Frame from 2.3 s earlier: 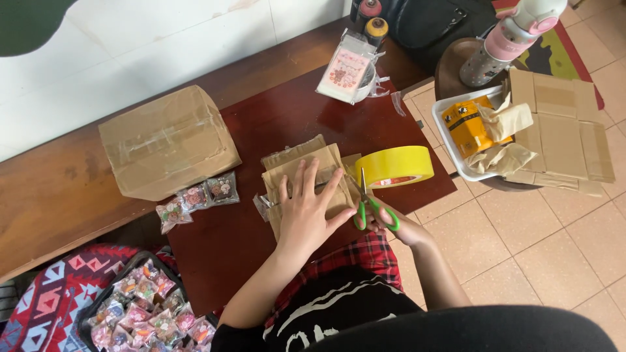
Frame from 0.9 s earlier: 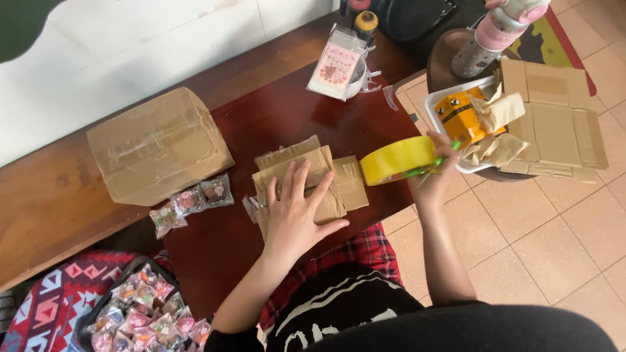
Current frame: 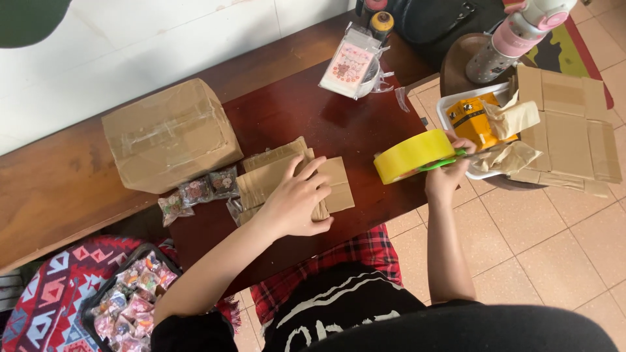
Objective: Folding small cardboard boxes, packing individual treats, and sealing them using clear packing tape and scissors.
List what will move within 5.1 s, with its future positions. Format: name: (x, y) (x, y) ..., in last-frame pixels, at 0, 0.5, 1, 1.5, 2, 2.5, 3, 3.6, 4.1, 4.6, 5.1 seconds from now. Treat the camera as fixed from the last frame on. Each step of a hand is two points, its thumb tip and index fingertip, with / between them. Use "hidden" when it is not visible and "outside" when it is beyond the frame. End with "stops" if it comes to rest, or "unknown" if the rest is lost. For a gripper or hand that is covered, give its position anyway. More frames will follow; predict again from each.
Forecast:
small cardboard box: (282, 186) (281, 195) (279, 195) (269, 192) (278, 188) (296, 156) (288, 146) stops
yellowish packing tape roll: (414, 156) (390, 153) (380, 154) (380, 154) (380, 154) (378, 152) (386, 156) (400, 170) (403, 178) (398, 184) (390, 192)
green-handled scissors: (448, 160) (411, 126) (372, 185) (344, 166) (369, 199) (365, 171) (379, 177) (417, 194) (426, 198) (418, 204) (425, 197)
left hand: (331, 224)/(330, 190) (278, 250)/(253, 189) (231, 225)/(216, 203) (227, 218)/(229, 215) (248, 233)/(241, 238) (273, 193)/(273, 188) (305, 221)/(247, 178) (311, 194)/(266, 164) (381, 192)/(380, 175) (375, 201)/(368, 195) (364, 213)/(360, 208)
right hand: (430, 144)/(453, 142) (403, 139)/(414, 118) (345, 186)/(358, 167) (325, 173)/(330, 148) (365, 213)/(372, 194) (352, 174)/(373, 151) (368, 179)/(383, 162) (397, 195)/(408, 176) (403, 204)/(416, 181) (400, 212)/(409, 188) (408, 215)/(406, 189)

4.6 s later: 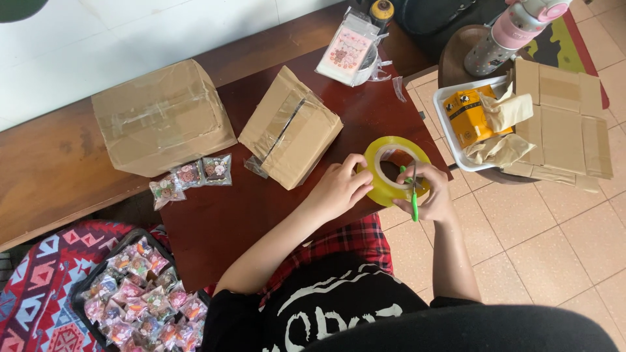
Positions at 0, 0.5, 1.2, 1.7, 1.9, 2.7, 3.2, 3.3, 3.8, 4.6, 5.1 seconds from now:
yellowish packing tape roll: (394, 170) (386, 177) (440, 201) (391, 174) (399, 183) (359, 142) (338, 137) (342, 141) (411, 110) (389, 39) (385, 14)
green-handled scissors: (414, 192) (421, 185) (485, 164) (459, 171) (475, 191) (437, 155) (409, 150) (413, 162) (460, 167) (451, 95) (430, 65)
left hand: (371, 188)/(365, 182) (361, 199)/(357, 194) (316, 232)/(311, 232) (290, 251)/(287, 226) (288, 239)/(285, 229) (258, 202)/(257, 187) (233, 175)/(226, 169) (224, 167)/(213, 160) (219, 182)/(211, 178) (225, 189)/(226, 186) (238, 164)/(234, 158)
right hand: (396, 200)/(405, 176) (404, 203)/(402, 177) (478, 178)/(462, 166) (452, 143)/(412, 140) (475, 155)/(426, 144) (433, 171)/(385, 113) (392, 161)/(358, 109) (398, 174)/(364, 105) (454, 156)/(474, 105) (401, 65)/(476, 29) (383, 38)/(440, 19)

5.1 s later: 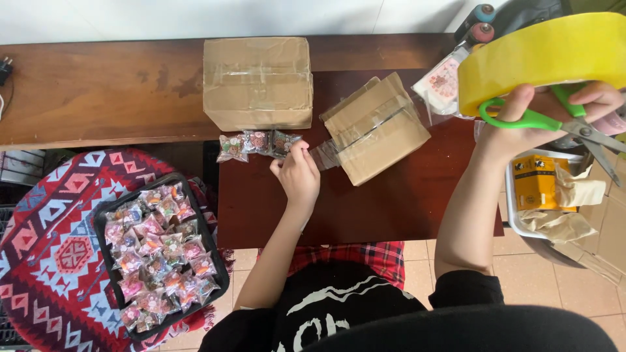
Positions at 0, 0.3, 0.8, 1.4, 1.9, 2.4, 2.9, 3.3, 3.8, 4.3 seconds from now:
small cardboard box: (375, 128) (375, 128) (383, 107) (390, 103) (397, 122) (371, 153) (362, 169) (365, 170) (372, 168) (371, 167)
yellowish packing tape roll: (543, 61) (533, 46) (529, 41) (541, 39) (567, 30) (526, 87) (477, 131) (467, 139) (498, 130) (498, 130)
green-handled scissors: (560, 122) (553, 96) (548, 90) (552, 87) (613, 63) (541, 123) (475, 166) (464, 170) (472, 197) (402, 198)
left hand: (305, 149)/(304, 143) (320, 137)/(314, 126) (344, 133)/(331, 121) (378, 164)/(323, 96) (375, 171)/(340, 106) (354, 201)/(325, 145) (331, 218)/(317, 166) (331, 220)/(320, 168) (326, 219)/(312, 162) (324, 222)/(309, 165)
right hand: (523, 82)/(588, 82) (523, 64)/(560, 70) (514, 58)/(552, 65) (518, 55)/(555, 62) (574, 28)/(614, 34) (514, 101)/(540, 102) (458, 148)/(476, 149) (443, 152)/(462, 157) (461, 186)/(460, 181) (416, 196)/(390, 211)

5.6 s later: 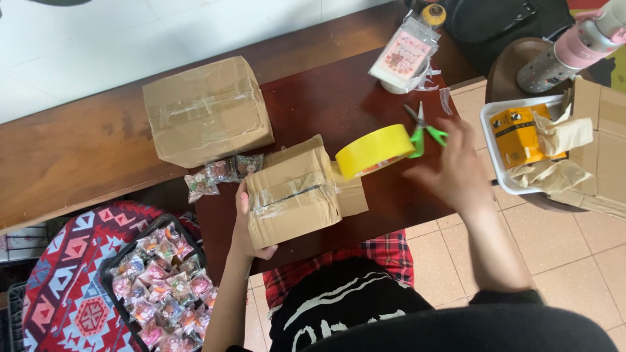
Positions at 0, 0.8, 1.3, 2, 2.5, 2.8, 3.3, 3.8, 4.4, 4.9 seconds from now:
small cardboard box: (293, 196) (290, 200) (296, 203) (308, 214) (278, 175) (290, 197) (295, 207) (298, 201) (308, 205) (302, 221)
yellowish packing tape roll: (375, 152) (346, 123) (345, 130) stops
left hand: (278, 246)/(242, 192) (275, 249)/(237, 199) (273, 256)/(264, 204) (275, 232)/(245, 193) (271, 219)/(215, 181) (292, 233)/(274, 214) (295, 239)/(294, 220) (289, 241)/(287, 217) (308, 221)/(263, 179) (277, 242)/(281, 213)
right hand: (409, 170)/(443, 121) (358, 113)/(370, 95) (324, 228)/(336, 172) (343, 237)/(354, 185) (337, 241)/(331, 205) (335, 214)/(334, 177) (328, 208)/(324, 150) (352, 258)/(341, 158) (333, 238)/(333, 162) (331, 239)/(330, 168)

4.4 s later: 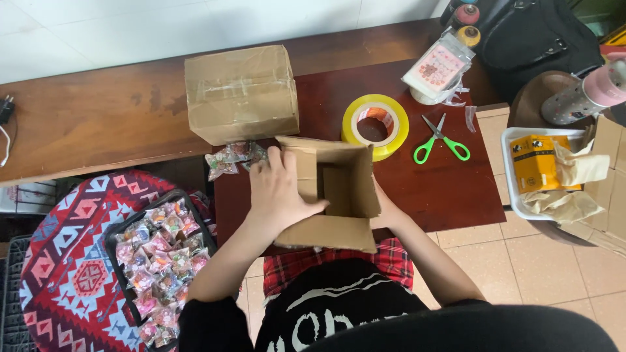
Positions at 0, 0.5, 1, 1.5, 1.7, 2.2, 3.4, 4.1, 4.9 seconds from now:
small cardboard box: (328, 193) (321, 207) (322, 188) (329, 190) (326, 186) (325, 187) (318, 187) (322, 197) (323, 188)
wrapped treat, brown with pink flower: (240, 152) (240, 152) (240, 152) (240, 152) (240, 152) (240, 152) (233, 153) (295, 181) (310, 176)
left hand: (327, 208)/(290, 160) (294, 223)/(303, 194) (322, 236)/(304, 147) (326, 226)/(299, 152) (310, 206)/(294, 152) (305, 229)/(299, 159) (237, 162)/(231, 147) (288, 196)/(287, 185) (308, 183)/(302, 167)
right hand: (347, 229)/(356, 156) (345, 229)/(354, 161) (371, 228)/(380, 162) (339, 173)/(348, 132) (348, 177)/(354, 133) (359, 187)/(353, 143) (363, 184)/(355, 167) (330, 220)/(323, 164) (337, 205)/(339, 156)

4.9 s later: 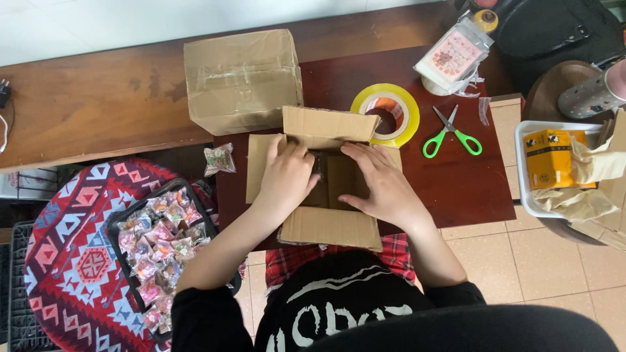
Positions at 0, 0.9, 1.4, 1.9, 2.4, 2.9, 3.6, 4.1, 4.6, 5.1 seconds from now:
small cardboard box: (328, 181) (326, 192) (332, 187) (330, 182) (333, 177) (337, 169) (334, 163) (330, 171) (333, 174) (337, 185)
wrapped treat, greenish brown: (219, 158) (217, 160) (341, 184) (345, 175) (349, 167) (349, 167) (349, 167) (349, 167) (349, 167) hidden
wrapped treat, dark with flower: (257, 152) (257, 152) (257, 152) (257, 152) (257, 152) (257, 152) (257, 152) (253, 158) (316, 192) (329, 170)
left hand: (313, 176)/(306, 159) (226, 167)/(212, 144) (331, 188)/(346, 162) (343, 175)/(347, 165) (313, 157)/(314, 157) (331, 226)/(308, 144) (332, 226)/(308, 169) (273, 168)/(259, 146) (313, 201)/(323, 183) (325, 175)/(325, 170)
right hand: (342, 199)/(345, 148) (339, 216)/(325, 173) (348, 198)/(357, 146) (374, 188)/(362, 166) (370, 191)/(358, 168) (346, 203)/(348, 152) (326, 222)/(343, 134) (331, 226)/(352, 147) (327, 225)/(355, 153) (346, 180)/(347, 152)

